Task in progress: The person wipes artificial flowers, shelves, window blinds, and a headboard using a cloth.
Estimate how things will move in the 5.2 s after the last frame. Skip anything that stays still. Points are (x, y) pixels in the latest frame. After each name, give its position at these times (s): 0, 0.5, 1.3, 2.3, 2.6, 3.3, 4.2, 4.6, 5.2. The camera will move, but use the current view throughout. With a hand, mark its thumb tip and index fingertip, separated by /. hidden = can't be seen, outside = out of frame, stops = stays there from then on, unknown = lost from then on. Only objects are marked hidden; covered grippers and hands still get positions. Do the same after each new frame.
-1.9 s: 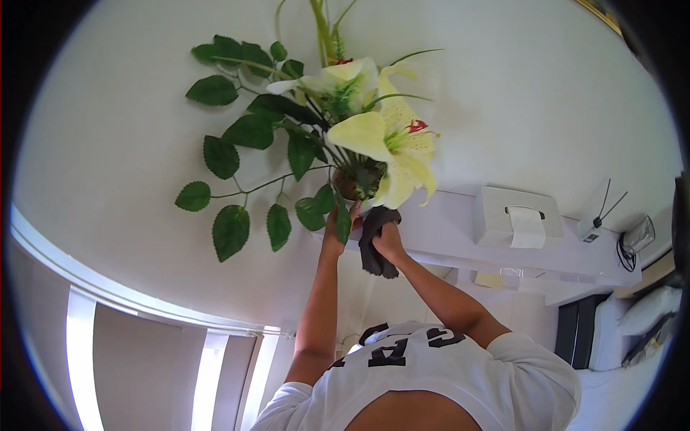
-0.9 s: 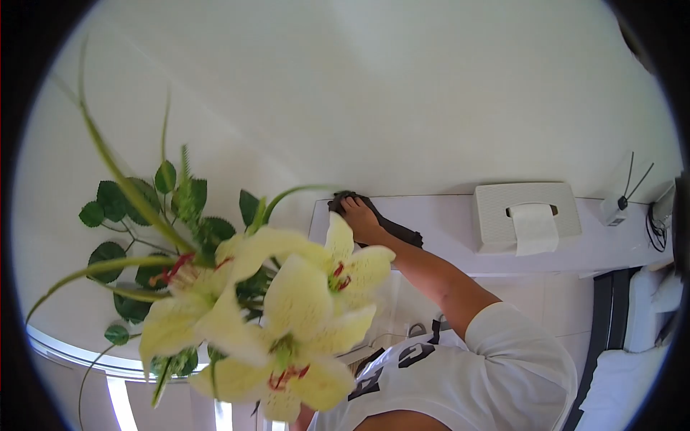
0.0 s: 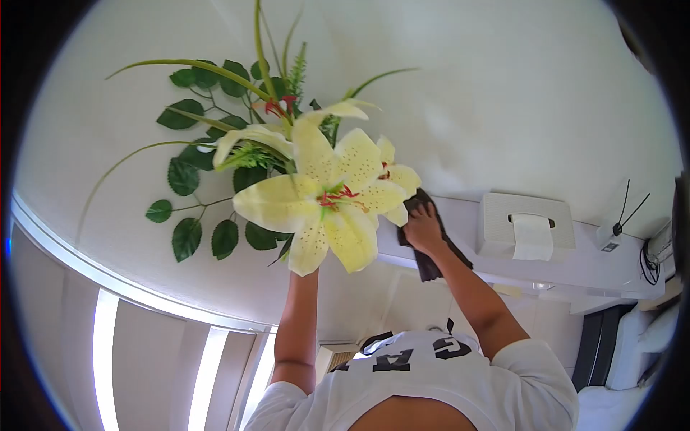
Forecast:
artificial lilies in white pot: (296, 178) (301, 167) (293, 164) (279, 170) (284, 163) (279, 172) stops
dark cleaning cloth: (427, 235) (437, 230) (423, 241) (411, 198) (441, 213) (432, 255) (471, 276) (446, 219) (441, 262)
left hand: (305, 218)/(305, 209) (294, 192)/(298, 183) (295, 205)/(300, 199) (293, 206)/(295, 199) (308, 218)/(297, 208) (492, 248)/(500, 229) (469, 218)/(462, 198) (398, 283)/(397, 273) (408, 286)/(411, 278)
right hand: (405, 225)/(406, 216) (417, 222)/(420, 214) (424, 228)/(421, 220) (398, 198)/(399, 189) (428, 222)/(437, 208) (433, 270)/(440, 254) (486, 288)/(482, 272) (423, 217)/(440, 207) (437, 275)/(433, 263)

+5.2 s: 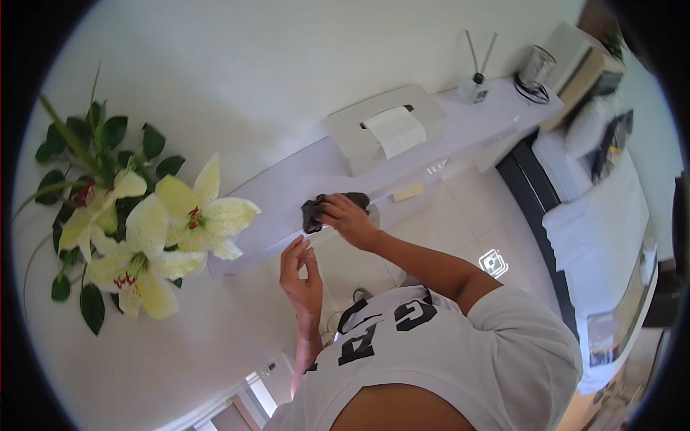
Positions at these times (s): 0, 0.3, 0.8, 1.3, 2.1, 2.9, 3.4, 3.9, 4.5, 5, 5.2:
dark cleaning cloth: (327, 210) (372, 202) (436, 196) hidden hidden (449, 183) (414, 206) (397, 210) (437, 176) stops
pale yellow booklet: (408, 193) (408, 193) hidden hidden (371, 225) (392, 197) (402, 183) (403, 185) stops
left hand: (310, 252)/(307, 243) (363, 238)/(364, 230) (398, 209)/(397, 208) (387, 195)/(384, 195) (365, 228)/(363, 228) (388, 192)/(385, 192) (394, 189)/(392, 192) (393, 189)/(394, 197) (392, 190)/(395, 197) (393, 191)/(394, 197) (394, 197)/(389, 198)
right hand: (331, 224)/(319, 216) (380, 215)/(371, 207) (436, 184)/(435, 182) (416, 181)/(414, 178) (396, 195)/(390, 187) (436, 175)/(436, 170) (423, 197)/(414, 193) (404, 199)/(396, 195) (438, 169)/(436, 167) (428, 176)/(424, 170) (429, 172)/(429, 171)

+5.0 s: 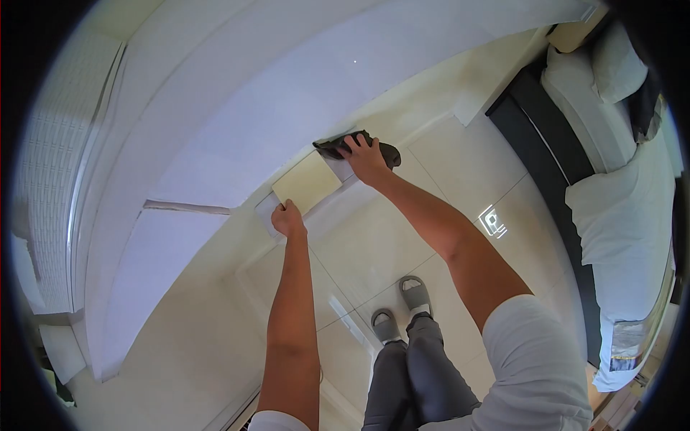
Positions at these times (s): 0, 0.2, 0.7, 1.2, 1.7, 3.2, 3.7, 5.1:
dark cleaning cloth: (356, 148) (366, 146) (419, 161) outside hidden hidden hidden hidden
left hand: (289, 201)/(292, 210) (289, 213)/(285, 215) (308, 298)/(299, 289) outside unknown
right hand: (350, 158)/(342, 148) (351, 148)/(354, 146) (423, 137)/(417, 136) outside unknown

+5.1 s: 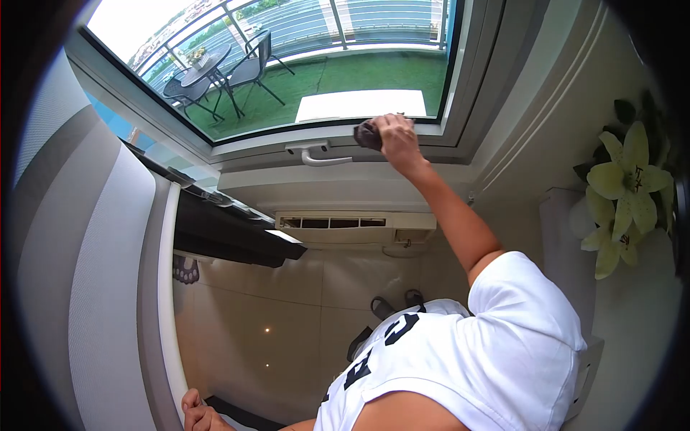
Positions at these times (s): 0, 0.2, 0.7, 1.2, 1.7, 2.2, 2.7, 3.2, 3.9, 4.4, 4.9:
dark cleaning cloth: (373, 134) (413, 159) (248, 181) (270, 180) (419, 180) (447, 185) (500, 240) (433, 277) (452, 279) (269, 242) (299, 230)
striped window blind: (92, 259) (92, 263) (89, 253) (115, 216) (138, 259) (201, 262) (334, 142) (346, 133) (269, 81) (211, 121) (206, 126)
left hand: (182, 411)/(187, 410) (180, 401)/(184, 400) (175, 396)/(179, 394) (184, 375)/(187, 364) (242, 340)/(258, 318) (315, 270)/(332, 258) (367, 239)/(374, 213) (379, 253)/(396, 229) (187, 247)/(195, 227) (179, 242)/(183, 226) (157, 250)/(161, 237)
right hand: (380, 131)/(374, 124) (422, 162)/(417, 147) (249, 188)/(242, 179) (269, 187)/(263, 180) (421, 184)/(413, 172) (450, 187)/(444, 177) (503, 238)/(498, 225) (430, 286)/(448, 261) (459, 278)/(462, 268) (257, 243)/(258, 237) (294, 230)/(298, 218)

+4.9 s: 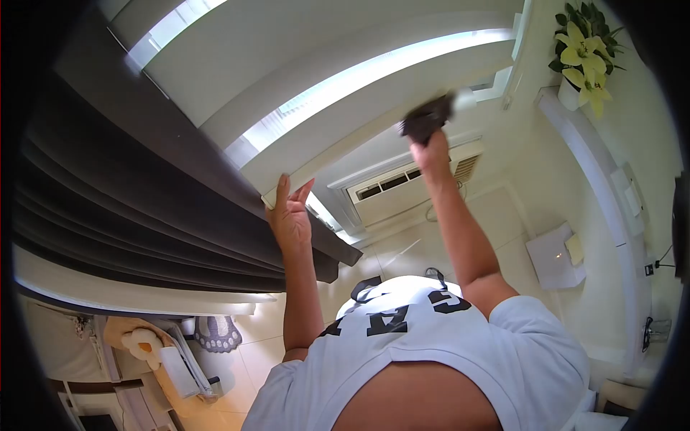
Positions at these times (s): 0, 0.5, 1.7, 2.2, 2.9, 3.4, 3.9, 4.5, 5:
dark cleaning cloth: (427, 117) (312, 180) outside hidden outside outside (317, 40) (414, 34) outside
striped window blind: (313, 65) (304, 69) outside outside outside outside outside outside outside
left hand: (283, 179)/(278, 171) (276, 193)/(275, 185) (261, 156)/(258, 154) (266, 151)/(262, 148) (263, 136)/(258, 137) (260, 126)/(255, 129) (257, 122)/(251, 125) (254, 125)/(250, 128) (271, 133)/(256, 147)
right hand: (423, 119)/(423, 110) (308, 183)/(317, 168) outside unknown

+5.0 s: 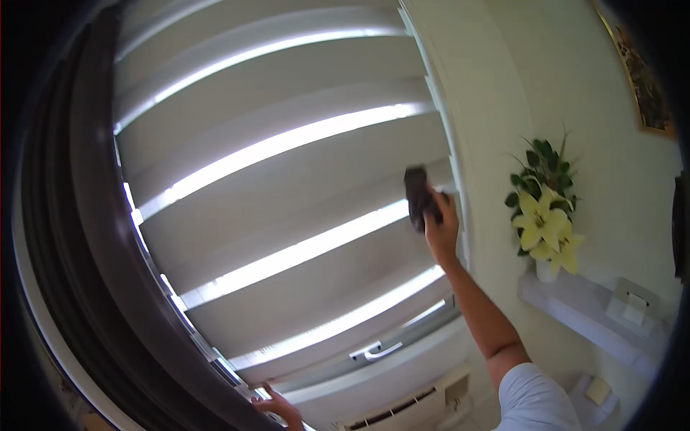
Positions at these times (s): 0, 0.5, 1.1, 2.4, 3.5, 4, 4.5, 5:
dark cleaning cloth: (419, 197) (182, 157) (300, 120) (353, 155) (291, 283) (327, 292) (409, 277) (315, 58)
striped window blind: (291, 194) (308, 258) stops
left hand: (263, 383)/(254, 389) (281, 260)/(263, 233) (283, 273)/(268, 245) (291, 285)/(279, 255) (281, 307)/(273, 282) (284, 307)/(276, 281) (284, 308)/(275, 281) (280, 196)/(257, 160)
right hand: (427, 210)/(428, 186) (188, 165)/(173, 163) (302, 141)/(293, 116) (348, 170)/(336, 151) (303, 294)/(287, 290) (339, 312)/(320, 303) (417, 288)/(403, 272) (306, 66)/(305, 40)

